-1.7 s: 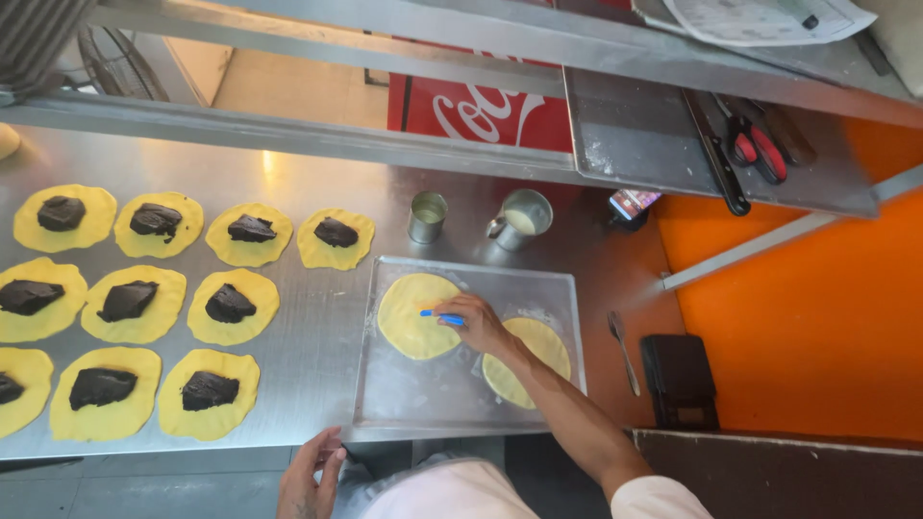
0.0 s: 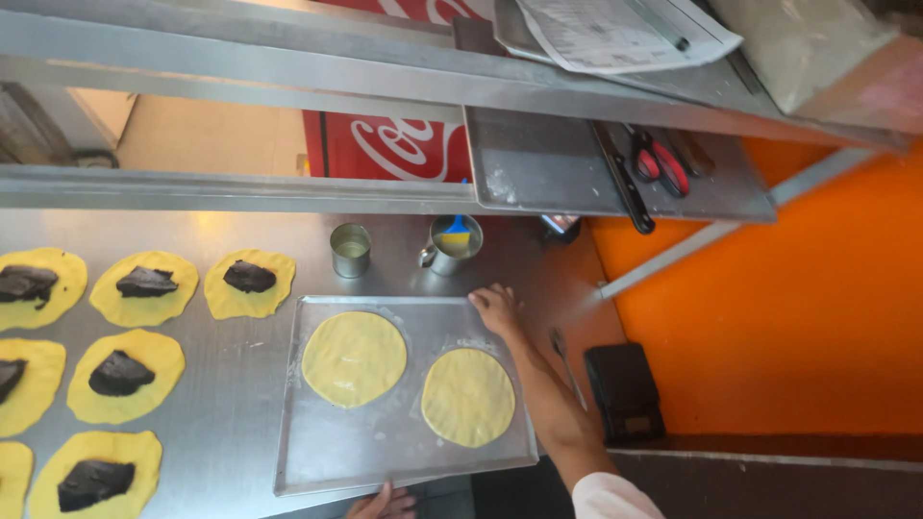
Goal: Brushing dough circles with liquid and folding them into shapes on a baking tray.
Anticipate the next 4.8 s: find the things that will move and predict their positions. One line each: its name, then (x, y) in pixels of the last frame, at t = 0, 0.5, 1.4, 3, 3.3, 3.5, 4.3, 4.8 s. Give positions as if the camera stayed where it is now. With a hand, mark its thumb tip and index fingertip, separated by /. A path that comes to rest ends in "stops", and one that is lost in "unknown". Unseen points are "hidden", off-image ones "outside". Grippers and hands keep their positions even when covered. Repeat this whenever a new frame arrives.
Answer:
metal baking tray with two flat dough circles: (407, 389) (391, 502) hidden hidden hidden hidden hidden hidden
metal baking tray: hidden hidden hidden outside hidden hidden (353, 459) (411, 381)
left hand: (388, 482)/(406, 492) outside unknown
right hand: (472, 293)/(472, 296) (498, 407)/(505, 422) outside outside outside outside (506, 502)/(513, 479) (530, 430)/(541, 408)

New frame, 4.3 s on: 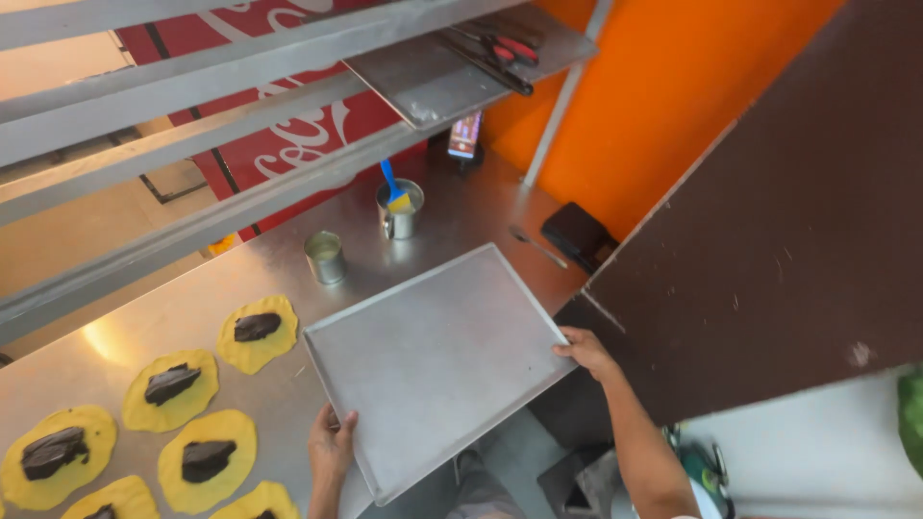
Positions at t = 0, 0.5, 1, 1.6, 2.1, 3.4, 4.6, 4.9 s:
metal baking tray: (437, 363) (436, 312) (421, 307) stops
yellow dough circle with dark filling: (258, 332) (258, 332) (258, 332) (255, 332) (266, 335) (258, 351) (265, 342) (266, 343)
left hand: (352, 414)/(343, 400) (364, 396)/(342, 385) (254, 406)/(247, 397) (222, 380)/(213, 373) (195, 378)/(191, 371) (235, 333)/(227, 339) (218, 331)/(211, 341) (209, 328)/(201, 336)
right hand: (553, 349)/(548, 334) (538, 300)/(535, 282) (292, 390)/(293, 377) (271, 312)/(272, 306) (291, 293)/(294, 294) (299, 256)/(296, 251) (228, 307)/(229, 312) (230, 313)/(230, 315)

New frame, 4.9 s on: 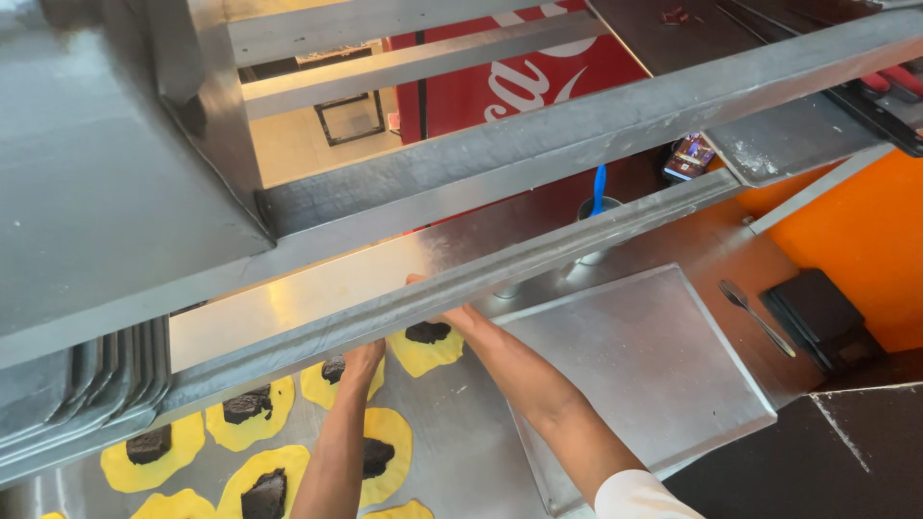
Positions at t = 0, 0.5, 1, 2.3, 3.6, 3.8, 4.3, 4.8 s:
left hand: (385, 315)/(375, 319) (385, 314)/(376, 318) (398, 299)/(390, 303) (427, 314)/(417, 312) (424, 320)/(423, 318) (434, 337)/(432, 320) (432, 326)/(430, 321) (433, 339)/(434, 319)
right hand: (407, 306)/(407, 308) (404, 304)/(406, 307) (432, 298)/(430, 306) (432, 309)/(440, 318) (454, 314)/(451, 312) (441, 321)/(436, 316) (461, 333)/(456, 320) (438, 324)/(431, 322)

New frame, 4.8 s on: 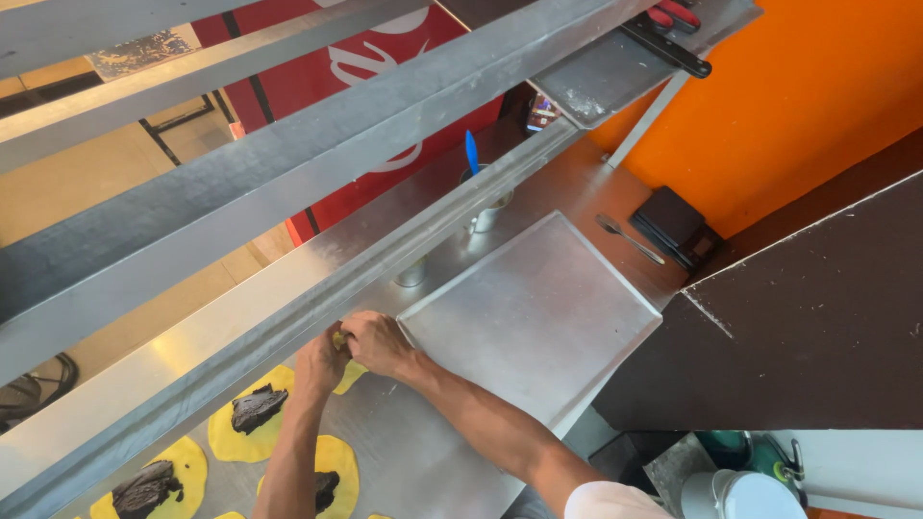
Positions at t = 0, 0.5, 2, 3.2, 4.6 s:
yellow dough circle with dark filling: (346, 358) (349, 357) (400, 428) (416, 455) (404, 443)
left hand: (353, 352)/(347, 332) (342, 342)/(348, 331) (380, 437)/(371, 430) (414, 451)/(418, 445) (408, 434)/(410, 423)
right hand: (350, 337)/(342, 337) (373, 356)/(372, 352) (420, 404)/(415, 404) (438, 450)/(434, 446) (437, 485)/(424, 481)

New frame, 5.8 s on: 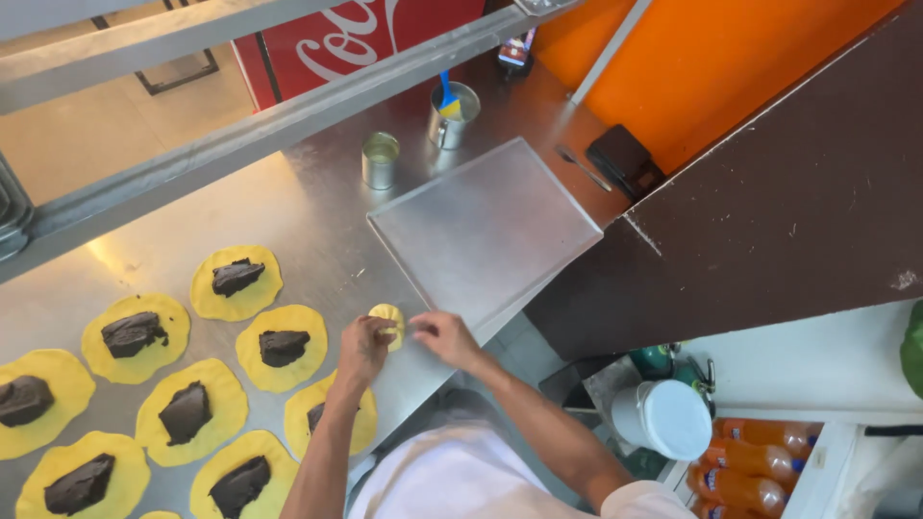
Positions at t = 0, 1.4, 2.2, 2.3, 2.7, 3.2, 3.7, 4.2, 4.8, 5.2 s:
yellow dough circle with dark filling: (387, 326) (381, 329) (372, 325) (378, 332) (365, 326) (365, 326) (383, 336) (376, 341) (474, 300) (562, 226)
left hand: (389, 335)/(394, 325) (374, 325)/(373, 330) (294, 310)/(281, 309) (259, 335)/(236, 339) (302, 325)/(287, 318) (351, 333)/(329, 314) (368, 342)/(374, 321) (359, 337)/(377, 324) (470, 304)/(454, 273) (554, 227)/(546, 213)
right hand: (415, 336)/(410, 322) (388, 321)/(391, 323) (310, 299)/(310, 261) (314, 317)/(317, 281) (352, 257)/(344, 240) (352, 290)/(341, 274) (385, 331)/(385, 321) (384, 353)/(389, 331) (466, 313)/(469, 287) (552, 235)/(548, 216)

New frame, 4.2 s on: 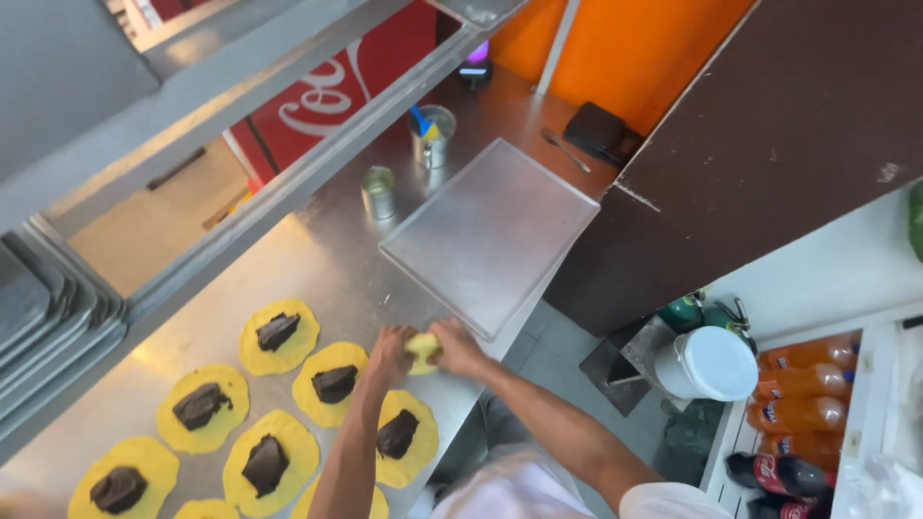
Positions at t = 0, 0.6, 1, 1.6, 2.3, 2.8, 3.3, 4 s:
yellow dough circle with dark filling: (421, 352) (501, 289) (562, 204) (572, 153) (543, 204) (552, 201) (549, 194) (542, 203)
left hand: (404, 353)/(417, 338) (498, 294)/(476, 271) (554, 206)/(544, 196) (522, 205)/(499, 199) (530, 205)/(508, 214) (548, 206)/(529, 204) (538, 193)/(521, 194) (527, 211)/(508, 202)
right hand: (431, 362)/(430, 341) (497, 303)/(493, 280) (555, 215)/(546, 199) (565, 180)/(561, 165) (545, 201)/(545, 196) (551, 206)/(543, 198) (547, 193)/(540, 189) (574, 184)/(573, 178)

